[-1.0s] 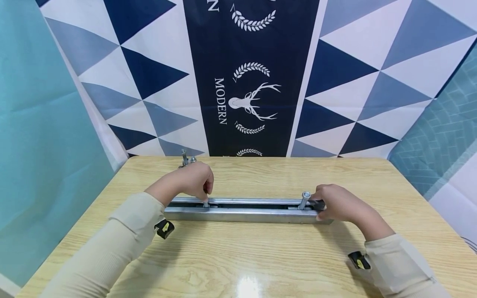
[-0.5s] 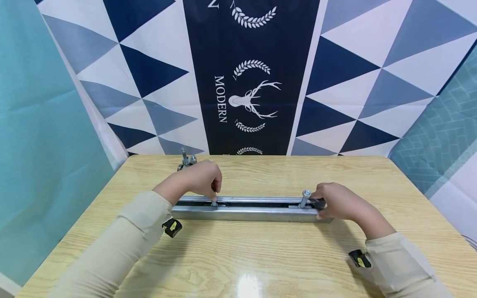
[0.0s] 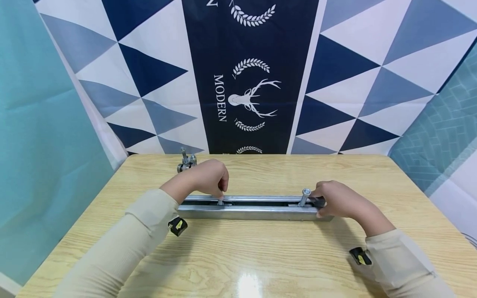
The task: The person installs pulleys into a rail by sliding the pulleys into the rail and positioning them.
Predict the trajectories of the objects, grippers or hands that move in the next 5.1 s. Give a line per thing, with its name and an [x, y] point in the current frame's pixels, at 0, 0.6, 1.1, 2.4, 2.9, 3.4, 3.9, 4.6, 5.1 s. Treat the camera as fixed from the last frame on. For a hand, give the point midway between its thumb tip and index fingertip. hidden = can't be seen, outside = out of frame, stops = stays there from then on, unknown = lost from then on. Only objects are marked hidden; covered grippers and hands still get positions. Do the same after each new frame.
metal four-wheel pulley with bolt: [221, 202] [226, 202] [232, 202] [247, 203] [250, 203] stops
left hand: [230, 196] [238, 196] [243, 196] [259, 197] [262, 197] [264, 197] [265, 197] [255, 180] [231, 171]

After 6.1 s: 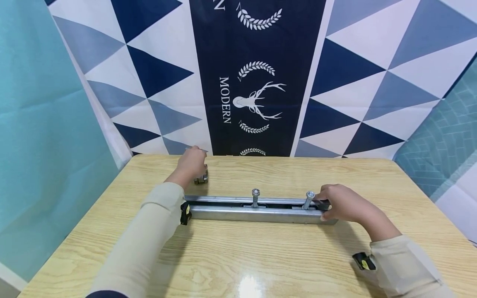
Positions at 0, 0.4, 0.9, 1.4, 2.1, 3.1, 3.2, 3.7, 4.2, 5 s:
metal four-wheel pulley with bolt: [201, 176] [202, 175] [201, 180] [197, 180] [179, 177] [140, 195] [137, 195] [133, 200] [140, 202] [150, 203]
left hand: [213, 164] [206, 165] [205, 166] [202, 167] [182, 166] [143, 181] [140, 182] [134, 187] [143, 190] [154, 193]

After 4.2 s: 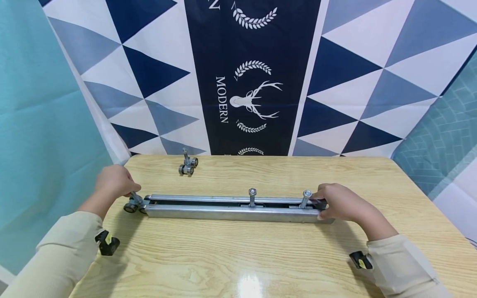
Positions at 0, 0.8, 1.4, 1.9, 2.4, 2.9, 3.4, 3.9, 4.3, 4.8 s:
metal four-wheel pulley with bolt: [137, 202] [147, 203] [152, 202] [156, 201] [164, 202] [172, 202] [179, 203] [186, 203] [190, 203] [195, 203]
left hand: [140, 190] [151, 193] [157, 194] [160, 193] [169, 193] [177, 194] [183, 194] [191, 193] [196, 193] [202, 193]

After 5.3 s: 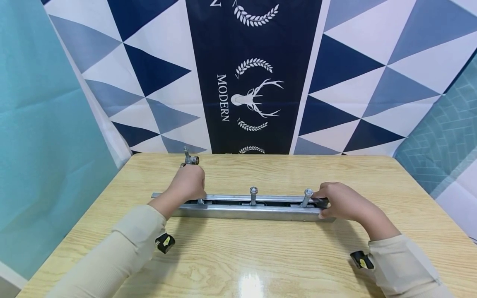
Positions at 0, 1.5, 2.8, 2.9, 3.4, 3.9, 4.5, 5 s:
left hand: [207, 193] [216, 188] [209, 169] [207, 168] [197, 157] [197, 154] [194, 149] [196, 146]

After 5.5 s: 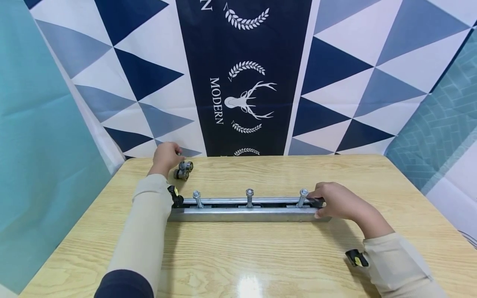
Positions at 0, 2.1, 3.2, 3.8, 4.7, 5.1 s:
metal four-wheel pulley with bolt: [183, 169] [141, 188] [123, 203] [132, 206] [141, 204] [148, 202]
left hand: [190, 157] [145, 175] [128, 194] [137, 197] [147, 198] [153, 197]

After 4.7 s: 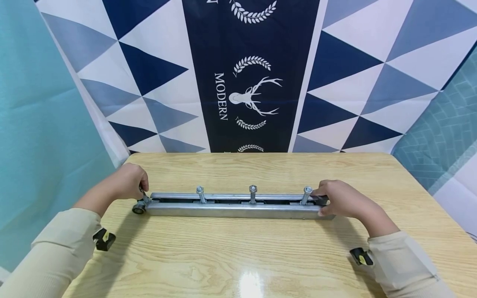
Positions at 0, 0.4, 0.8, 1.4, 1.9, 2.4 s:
metal four-wheel pulley with bolt: [146, 201] [152, 199] [155, 199] [159, 199] [162, 199] hidden
left hand: [151, 194] [157, 193] [160, 193] [164, 193] [166, 193] unknown

